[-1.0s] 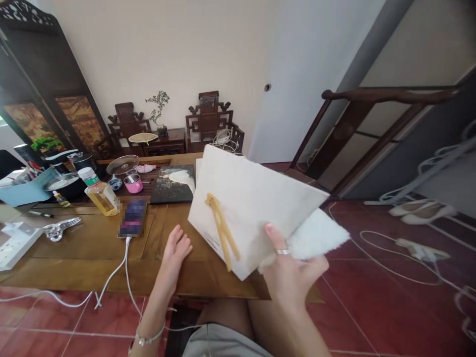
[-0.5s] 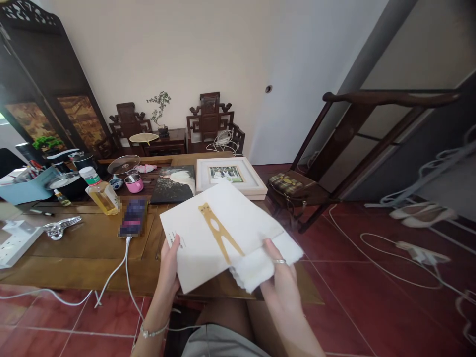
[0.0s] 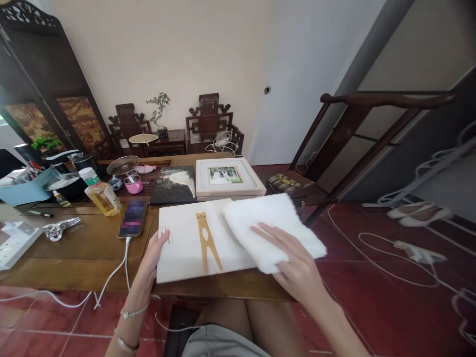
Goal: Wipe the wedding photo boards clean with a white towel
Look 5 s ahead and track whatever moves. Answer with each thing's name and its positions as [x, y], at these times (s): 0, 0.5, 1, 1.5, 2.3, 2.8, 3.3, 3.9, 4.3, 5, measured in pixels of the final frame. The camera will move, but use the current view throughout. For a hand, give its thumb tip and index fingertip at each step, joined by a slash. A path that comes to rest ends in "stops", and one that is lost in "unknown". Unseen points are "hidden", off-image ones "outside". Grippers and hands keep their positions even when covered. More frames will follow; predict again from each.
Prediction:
white folded towel: [271, 230] [250, 238] [249, 237] [260, 224] [276, 198] [242, 220] [256, 255] [247, 235] [245, 229] [258, 254]
left hand: [172, 230]/[173, 229] [177, 229]/[177, 229] [182, 235]/[173, 229] [182, 238]/[175, 227] [187, 238]/[183, 224] [187, 237]/[185, 222] stops
right hand: [271, 258]/[278, 277] [254, 265]/[242, 271] [241, 256]/[236, 269] [280, 209]/[289, 234] [273, 211]/[279, 198] [246, 242]/[229, 239] [264, 286]/[242, 286] [253, 261]/[232, 260] [253, 254]/[235, 255] [275, 293]/[252, 297]

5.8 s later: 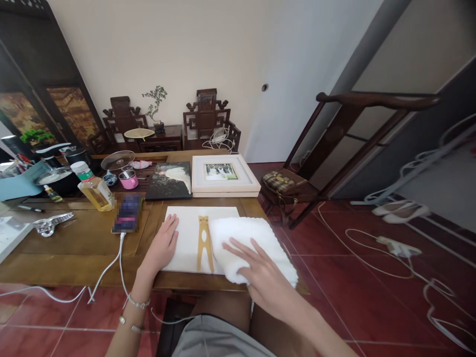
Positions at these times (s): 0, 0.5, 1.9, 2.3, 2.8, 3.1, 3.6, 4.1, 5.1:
white folded towel: [251, 249] [244, 232] [234, 219] [238, 238] [235, 228] [221, 249] [207, 217] [222, 235] [252, 242]
right hand: [259, 283]/[242, 285] [247, 260]/[230, 259] [232, 238]/[216, 235] [231, 260]/[220, 261] [234, 250]/[218, 248] [211, 279]/[200, 281] [200, 237]/[187, 235] [214, 254]/[203, 253] [264, 274]/[246, 276]

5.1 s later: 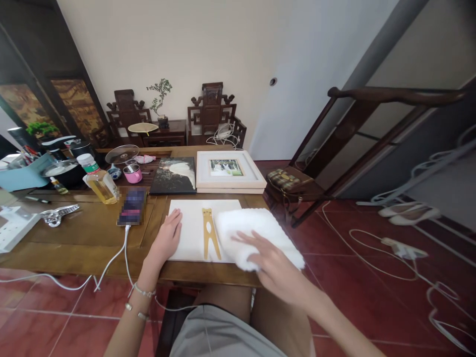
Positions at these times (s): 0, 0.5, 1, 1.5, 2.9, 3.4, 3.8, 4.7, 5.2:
white folded towel: [257, 237] [242, 208] [264, 255] [242, 210] [247, 231] [241, 248] [230, 221] [216, 213] [219, 244]
right hand: [269, 269]/[250, 270] [245, 229]/[229, 229] [276, 291]/[255, 295] [247, 231]/[230, 230] [252, 255]/[233, 253] [242, 279]/[223, 279] [227, 242]/[210, 238] [205, 231]/[193, 226] [211, 274]/[196, 269]

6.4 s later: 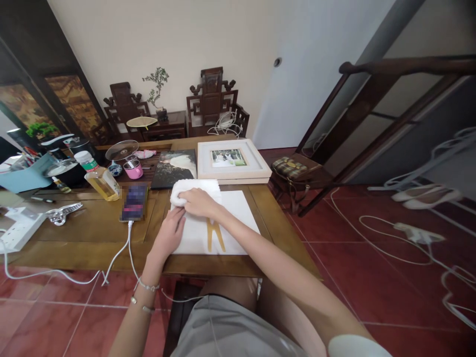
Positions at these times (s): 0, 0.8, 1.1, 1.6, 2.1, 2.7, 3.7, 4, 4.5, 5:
white folded towel: [196, 194] [259, 233] [251, 221] [256, 231] [243, 201] [268, 249] [237, 220] [229, 204] [223, 218] [222, 236]
right hand: [190, 204]/[181, 204] [273, 261]/[252, 262] [264, 244]/[244, 244] [266, 260]/[247, 261] [248, 218]/[235, 219] [290, 275]/[258, 270] [235, 245]/[216, 240] [224, 224]/[209, 220] [221, 242]/[205, 238] [207, 266]/[198, 262]

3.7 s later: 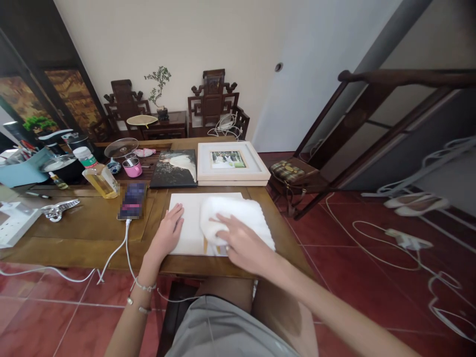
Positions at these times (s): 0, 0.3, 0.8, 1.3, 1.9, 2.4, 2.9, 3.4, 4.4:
white folded towel: [235, 221] [228, 205] [222, 219] [221, 237] [213, 211] [221, 230] [192, 195] [240, 200] [245, 205]
right hand: [233, 246]/[214, 241] [222, 225]/[207, 220] [219, 242]/[203, 238] [205, 266]/[195, 262] [203, 234]/[190, 230] [229, 253]/[212, 258] [185, 205]/[177, 205] [241, 216]/[230, 217] [246, 225]/[230, 225]

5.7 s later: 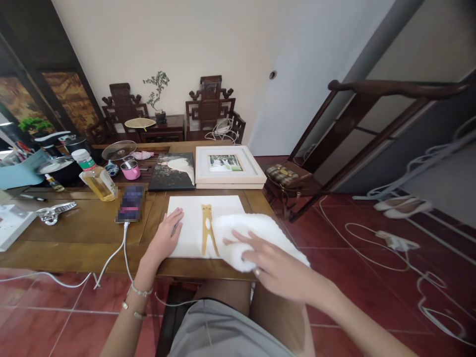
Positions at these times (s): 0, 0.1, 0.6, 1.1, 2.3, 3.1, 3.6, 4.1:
white folded towel: [255, 241] [245, 220] [232, 236] [223, 204] [215, 214] [210, 212] [218, 236] [188, 197]
right hand: [264, 269]/[245, 272] [247, 241]/[232, 242] [235, 268]/[215, 269] [220, 221]/[206, 219] [204, 235]/[193, 230] [198, 232]/[187, 227] [205, 261]/[195, 255] [183, 207]/[176, 209]

